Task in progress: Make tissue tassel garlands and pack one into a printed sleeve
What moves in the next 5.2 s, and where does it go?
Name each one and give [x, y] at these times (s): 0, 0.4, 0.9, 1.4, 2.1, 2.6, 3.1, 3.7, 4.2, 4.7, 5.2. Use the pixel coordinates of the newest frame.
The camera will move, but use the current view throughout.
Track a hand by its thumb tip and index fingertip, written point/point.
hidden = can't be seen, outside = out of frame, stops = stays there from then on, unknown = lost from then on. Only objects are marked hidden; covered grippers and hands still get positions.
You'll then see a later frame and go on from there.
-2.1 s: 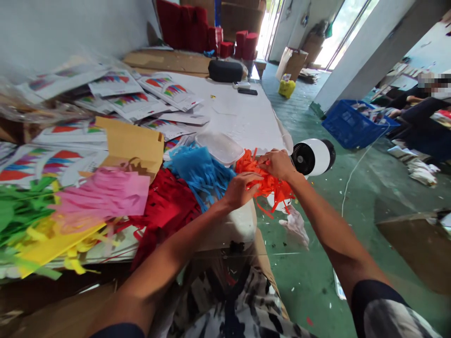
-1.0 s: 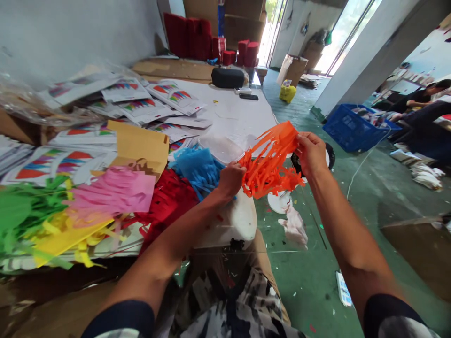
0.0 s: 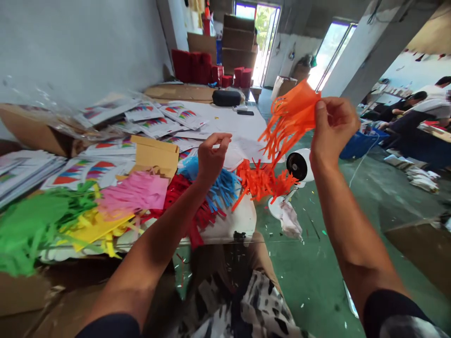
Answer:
orange fringed tissue sheet: [292, 115] [257, 178] [245, 270] [242, 277] [222, 278] [237, 281] [233, 225] [237, 224] [241, 230] [239, 228] [246, 227]
left hand: [226, 140]/[231, 138] [249, 165]/[242, 164] [253, 264]/[251, 263] [233, 270]/[226, 272] [217, 247]/[208, 254] [214, 275]/[237, 277] unknown
right hand: [313, 107]/[310, 111] [276, 174]/[270, 172] [262, 255]/[254, 242] [259, 241]/[252, 235] [252, 200]/[246, 199] [246, 262]/[259, 261] [247, 222]/[250, 220] [251, 249]/[246, 232] [253, 231]/[255, 237] [251, 226]/[256, 231] [275, 223]/[267, 213]

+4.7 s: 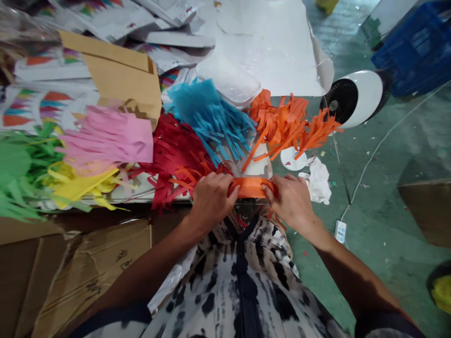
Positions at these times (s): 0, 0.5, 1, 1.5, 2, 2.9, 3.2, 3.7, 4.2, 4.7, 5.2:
left hand: [236, 186]/[231, 188] [246, 201]/[260, 198] [216, 202]/[226, 202] [249, 200]/[254, 194] [252, 201]/[252, 196] [237, 184]/[231, 186] [238, 181]/[231, 184] [217, 189]/[225, 190] [248, 188]/[248, 188] [239, 186]/[234, 186] [241, 182]/[230, 181]
right hand: [265, 185]/[270, 191] [302, 187]/[292, 173] [269, 208]/[262, 197] [285, 222]/[269, 202] [288, 192]/[286, 187] [267, 183]/[270, 186] [265, 179]/[270, 183] [274, 196]/[263, 191] [266, 190]/[262, 186] [267, 190]/[265, 193] [269, 188]/[268, 189]

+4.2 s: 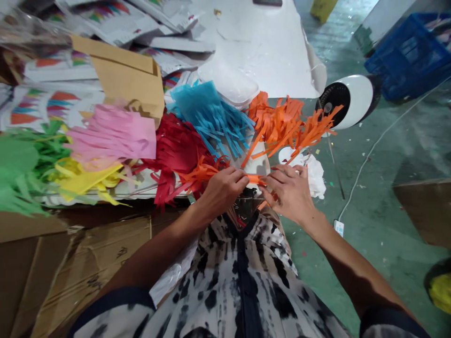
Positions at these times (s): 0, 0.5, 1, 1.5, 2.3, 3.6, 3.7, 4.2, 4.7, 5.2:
orange fringed tissue sheet: [254, 179] [251, 182] [252, 182] [258, 183] [252, 184] [246, 193] [247, 195] [231, 206] [218, 193] [218, 191]
left hand: [247, 183]/[247, 184] [239, 181]/[234, 182] [241, 178]/[230, 177] [241, 188]/[246, 187] [245, 185]/[241, 184] [242, 204]/[249, 201] [241, 205]/[247, 202] [234, 210]/[236, 211] [224, 184]/[218, 187] [231, 188]/[230, 191]
right hand: [264, 185]/[261, 182] [266, 185]/[264, 188] [267, 183]/[267, 184] [279, 188]/[273, 185] [257, 184]/[260, 184] [251, 202]/[248, 198] [251, 201]/[247, 199] [250, 200]/[231, 202] [231, 132]/[224, 133] [239, 95]/[238, 96]

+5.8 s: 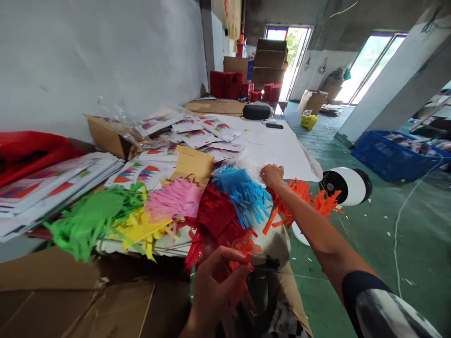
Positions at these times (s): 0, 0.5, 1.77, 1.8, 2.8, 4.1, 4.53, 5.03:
orange fringed tissue sheet: [241, 263] [227, 283] [246, 292] [246, 291] [256, 291] [259, 290] [264, 286] [290, 279]
left hand: [248, 264]/[243, 263] [233, 262]/[232, 260] [263, 289]/[260, 284] [263, 289]/[260, 283] [268, 293]/[268, 293] [271, 291]/[266, 290] [275, 290]/[269, 290] [280, 285]/[281, 301]
right hand: [261, 173]/[261, 175] [248, 208]/[252, 210] [261, 281]/[264, 281] [262, 280]/[265, 280] [272, 287]/[272, 288] [276, 283]/[276, 289] [278, 284]/[276, 284] [305, 275]/[301, 272]

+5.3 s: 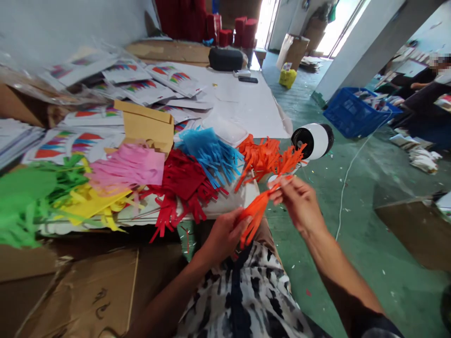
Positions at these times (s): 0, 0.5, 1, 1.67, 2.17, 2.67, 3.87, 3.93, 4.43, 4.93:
orange fringed tissue sheet: [262, 201] [265, 164] [271, 159] stops
blue fringed tissue sheet: hidden hidden [208, 147] [205, 149] [203, 150] [204, 147] [248, 312] [250, 307] [236, 232] [253, 251]
left hand: [249, 217]/[249, 227] [263, 187]/[265, 178] [239, 155]/[240, 154] [194, 123]/[194, 124] [181, 131]/[183, 143] [193, 119]/[186, 127] [265, 285]/[249, 283] [257, 302]/[249, 280] [236, 247]/[235, 259] [235, 266]/[226, 275]
right hand: [282, 180]/[274, 186] [276, 175]/[269, 171] [271, 173]/[269, 171] [248, 176]/[245, 176] [234, 162]/[228, 162] [238, 168]/[232, 170] [272, 301]/[261, 283] [272, 300]/[275, 287] [245, 213]/[245, 213] [261, 218]/[268, 223]

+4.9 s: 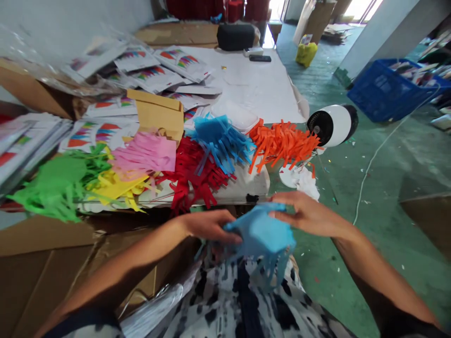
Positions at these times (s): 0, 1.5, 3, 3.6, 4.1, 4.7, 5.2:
blue fringed tissue sheet: [261, 235] [250, 186] [256, 184] [254, 188] [247, 194] stops
left hand: [243, 246]/[234, 254] [243, 193]/[240, 195] [244, 198]/[255, 192] [248, 213]/[254, 198] [239, 205]/[243, 199] [233, 191]/[229, 194] [241, 196]/[248, 195]
right hand: [270, 204]/[277, 209] [264, 188]/[264, 193] [286, 170]/[283, 165] [271, 200]/[266, 190] [260, 206]/[255, 205] [262, 193]/[265, 194] [258, 198]/[252, 191]

